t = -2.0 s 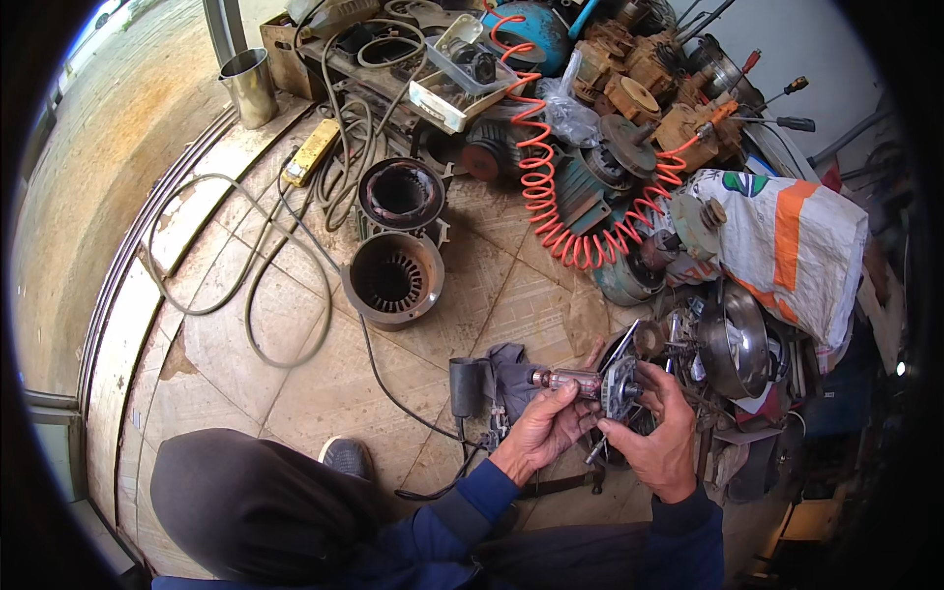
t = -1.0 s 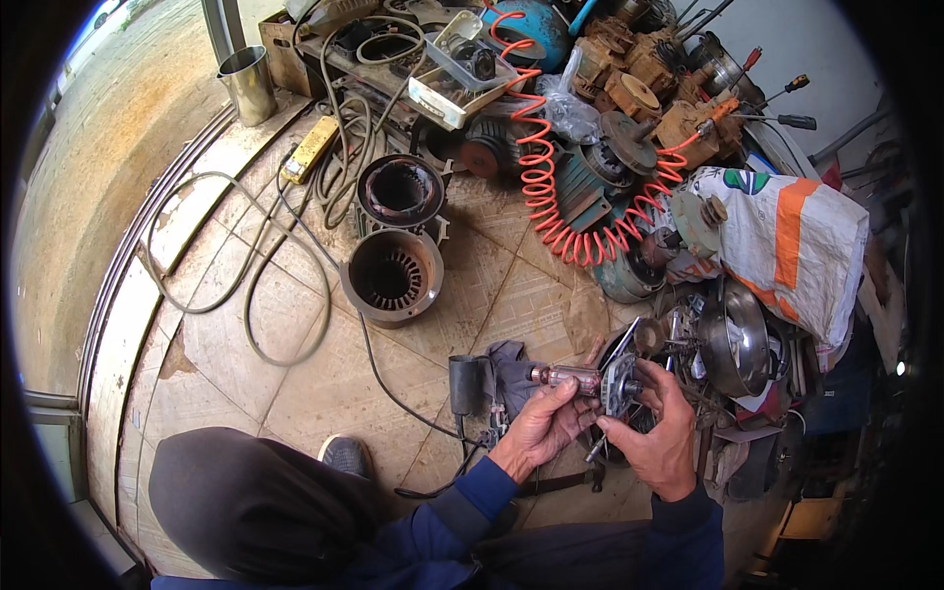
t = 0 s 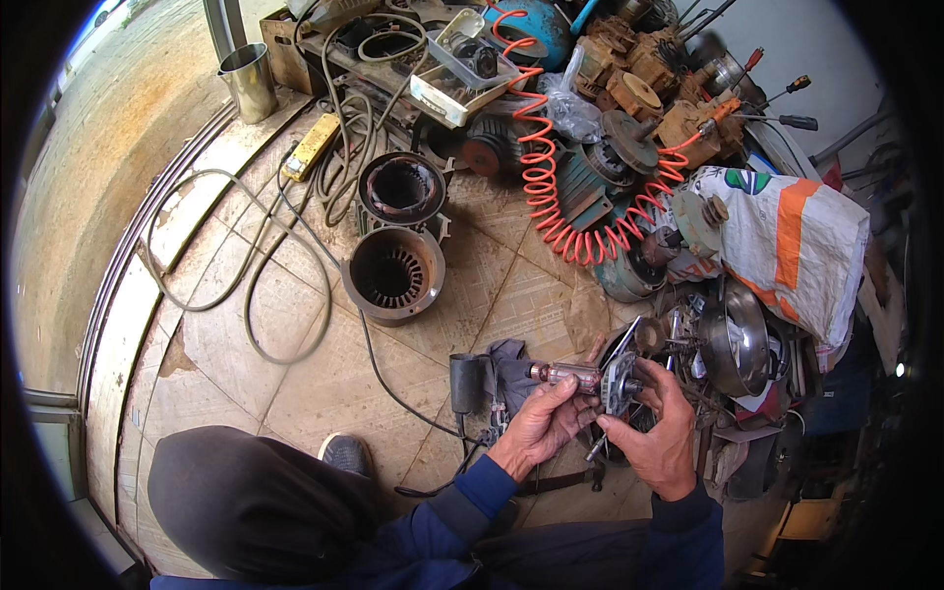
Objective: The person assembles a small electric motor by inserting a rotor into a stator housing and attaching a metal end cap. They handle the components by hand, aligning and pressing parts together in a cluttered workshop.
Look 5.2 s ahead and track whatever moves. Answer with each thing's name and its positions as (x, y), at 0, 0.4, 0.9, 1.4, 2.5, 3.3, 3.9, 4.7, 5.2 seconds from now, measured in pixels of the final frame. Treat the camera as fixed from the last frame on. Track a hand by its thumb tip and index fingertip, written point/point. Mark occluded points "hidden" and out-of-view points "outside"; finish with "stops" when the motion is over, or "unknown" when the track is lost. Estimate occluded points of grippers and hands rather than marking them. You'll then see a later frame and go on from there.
motor rotor with fan and metal end cap: (590, 381) (590, 381) (589, 380) (611, 317) (579, 310) (571, 312) stops
left hand: (567, 379)/(586, 371) (566, 379)/(586, 371) (566, 378)/(585, 372) (593, 317)/(604, 307) (593, 317)/(579, 299) (586, 314)/(573, 296) stops
right hand: (602, 420)/(641, 362) (603, 419)/(640, 362) (603, 419)/(640, 362) (645, 363)/(667, 304) (614, 362)/(596, 298) (605, 361)/(590, 300) stops

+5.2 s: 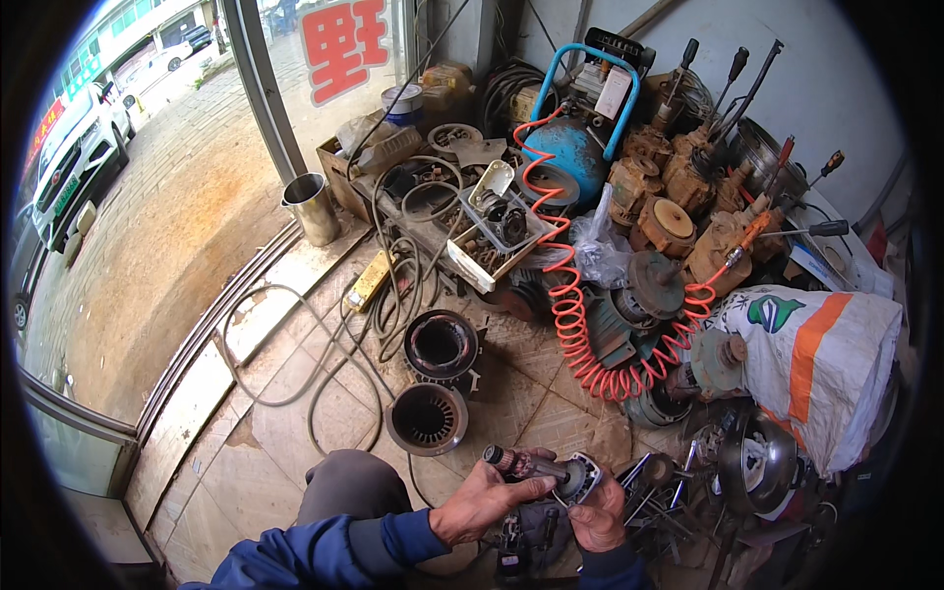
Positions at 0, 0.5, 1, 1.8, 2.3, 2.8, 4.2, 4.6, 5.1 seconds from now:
motor rotor with fan and metal end cap: (549, 471) (548, 473) (548, 473) (553, 467) (520, 432) (529, 453) (553, 535) (549, 541) (548, 544)
left hand: (554, 482)/(555, 461) (555, 485)/(555, 462) (554, 488)/(555, 464) (554, 479)/(559, 455) (512, 436)/(518, 412) (470, 432)/(519, 433) (542, 566)/(551, 548) (540, 573)/(547, 559) (540, 575)/(548, 559)
right hand: (572, 511)/(581, 455) (572, 511)/(579, 457) (571, 515)/(580, 459) (581, 507)/(586, 449) (562, 470)/(564, 405) (572, 494)/(584, 413) (609, 541)/(594, 479) (608, 547)/(592, 484) (607, 550)/(590, 486)

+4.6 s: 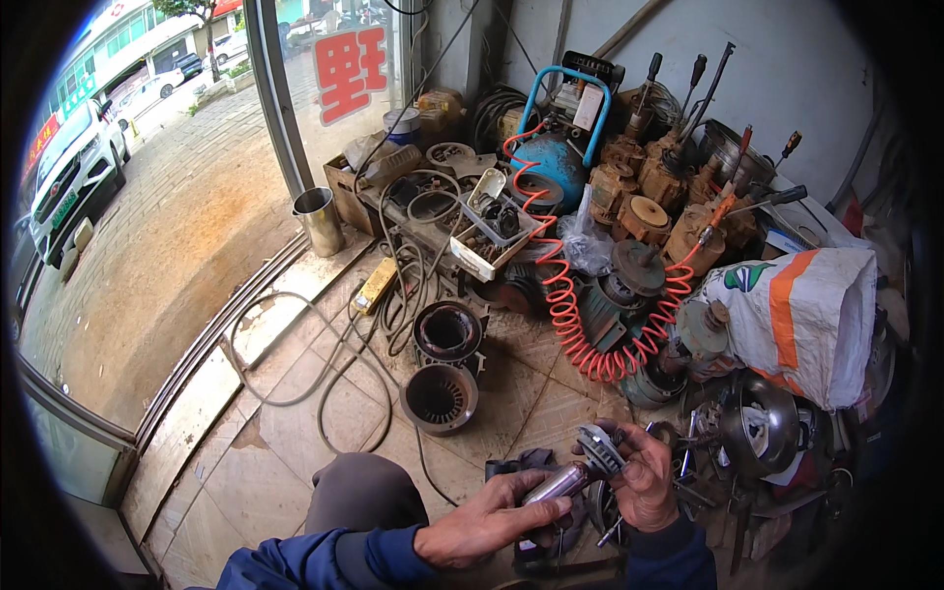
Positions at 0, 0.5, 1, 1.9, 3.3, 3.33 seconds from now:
motor rotor with fan and metal end cap: (572, 475) (572, 477) (572, 480) (563, 486) (493, 459) (493, 455)
left hand: (570, 501)/(573, 497) (570, 503)/(574, 497) (567, 505)/(569, 502) (565, 515)/(563, 487) (517, 497)/(515, 465) (517, 496)/(515, 465)
right hand: (630, 465)/(602, 424) (630, 468)/(601, 426) (629, 469)/(599, 427) (614, 480)/(595, 424) (532, 518)/(554, 503) (527, 524)/(551, 511)

